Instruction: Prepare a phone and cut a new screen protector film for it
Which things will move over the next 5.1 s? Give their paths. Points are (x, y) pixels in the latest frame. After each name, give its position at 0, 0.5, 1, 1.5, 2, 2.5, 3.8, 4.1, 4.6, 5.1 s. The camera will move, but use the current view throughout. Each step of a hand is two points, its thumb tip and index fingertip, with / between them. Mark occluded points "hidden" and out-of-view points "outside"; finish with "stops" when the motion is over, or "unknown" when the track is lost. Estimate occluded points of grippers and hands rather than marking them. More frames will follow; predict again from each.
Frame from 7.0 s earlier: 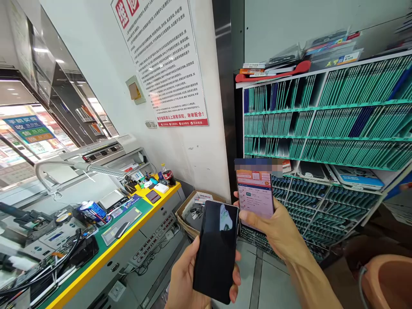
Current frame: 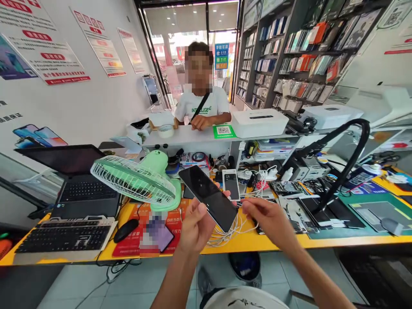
black phone with silver edges: (209, 198) (239, 184) (238, 180) (233, 182) (234, 187) (234, 188) stops
left hand: (203, 201)/(211, 184) (242, 189)/(240, 175) (247, 189)/(238, 175) (244, 192)/(233, 179) (244, 194)/(234, 181) (244, 195)/(234, 183) (243, 198)/(230, 186) (243, 199)/(230, 186) (242, 199)/(230, 185) (244, 199)/(234, 184)
right hand: (239, 208)/(236, 208) (273, 220)/(265, 214) (266, 214)/(256, 210) (263, 214)/(252, 212) (265, 217)/(253, 216) (265, 219)/(253, 219) (260, 221)/(251, 223) (260, 221)/(252, 223) (262, 219)/(251, 221) (263, 217)/(254, 220)

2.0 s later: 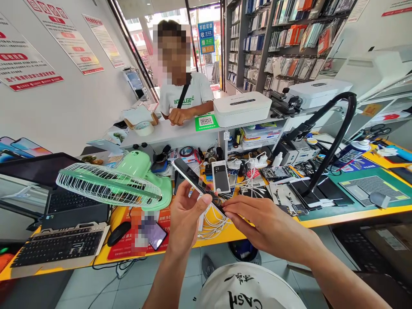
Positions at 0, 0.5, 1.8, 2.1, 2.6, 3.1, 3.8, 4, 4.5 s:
right hand: (232, 217)/(222, 216) (232, 220)/(222, 219) (227, 221)/(220, 224) (228, 221)/(221, 224) (230, 219)/(220, 222) (230, 218)/(223, 221) (228, 216)/(220, 219) stops

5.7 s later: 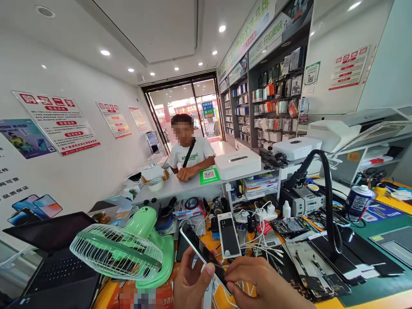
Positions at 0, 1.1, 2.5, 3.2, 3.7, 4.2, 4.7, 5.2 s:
black phone with silver edges: (205, 256) (206, 260) (197, 255) (202, 260) (206, 262) (210, 270) (210, 275) (209, 268)
left hand: (209, 260)/(201, 245) (210, 265)/(204, 249) (183, 255)/(201, 244) (187, 256)/(207, 243) (189, 260)/(214, 253) (192, 267)/(220, 258) (192, 268)/(223, 260) (188, 271)/(222, 259)
right hand: (233, 285)/(222, 293) (233, 293)/(221, 296) (243, 291)/(223, 287) (230, 269)/(224, 244) (223, 259)/(218, 230) (211, 226)/(213, 226) (216, 218)/(214, 229) (212, 221)/(212, 230)

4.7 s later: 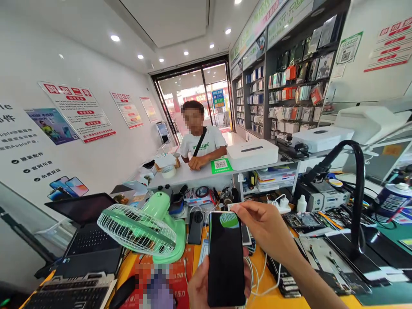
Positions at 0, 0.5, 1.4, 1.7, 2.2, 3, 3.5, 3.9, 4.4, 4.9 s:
black phone with silver edges: (226, 258) (224, 253) (222, 258) (222, 257) (221, 258) (225, 255) (228, 263) (229, 269) (232, 273) (235, 279)
left hand: (208, 251)/(239, 246) (204, 252)/(237, 245) (205, 255)/(242, 254) (204, 254)/(240, 254) (205, 252)/(229, 244) (207, 249)/(230, 235) (210, 257)/(235, 239) (213, 264)/(237, 246) (214, 268)/(236, 251) (223, 281)/(237, 252)
right hand: (233, 206)/(230, 216) (230, 208)/(228, 217) (234, 210)/(227, 214) (228, 215)/(227, 217) (230, 210)/(224, 217) (236, 210)/(228, 212) (235, 212)/(233, 220) (232, 214)/(236, 224) (234, 218)/(237, 227) (240, 219)/(235, 225)

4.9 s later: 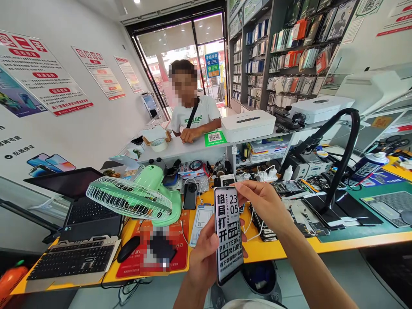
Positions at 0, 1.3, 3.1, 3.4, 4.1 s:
black phone with silver edges: (228, 234) (231, 235) hidden (221, 222) (229, 264)
right hand: (235, 184)/(229, 191) (234, 185)/(230, 189) (243, 183)/(236, 196) (261, 212)/(257, 221) (297, 252)/(294, 251)

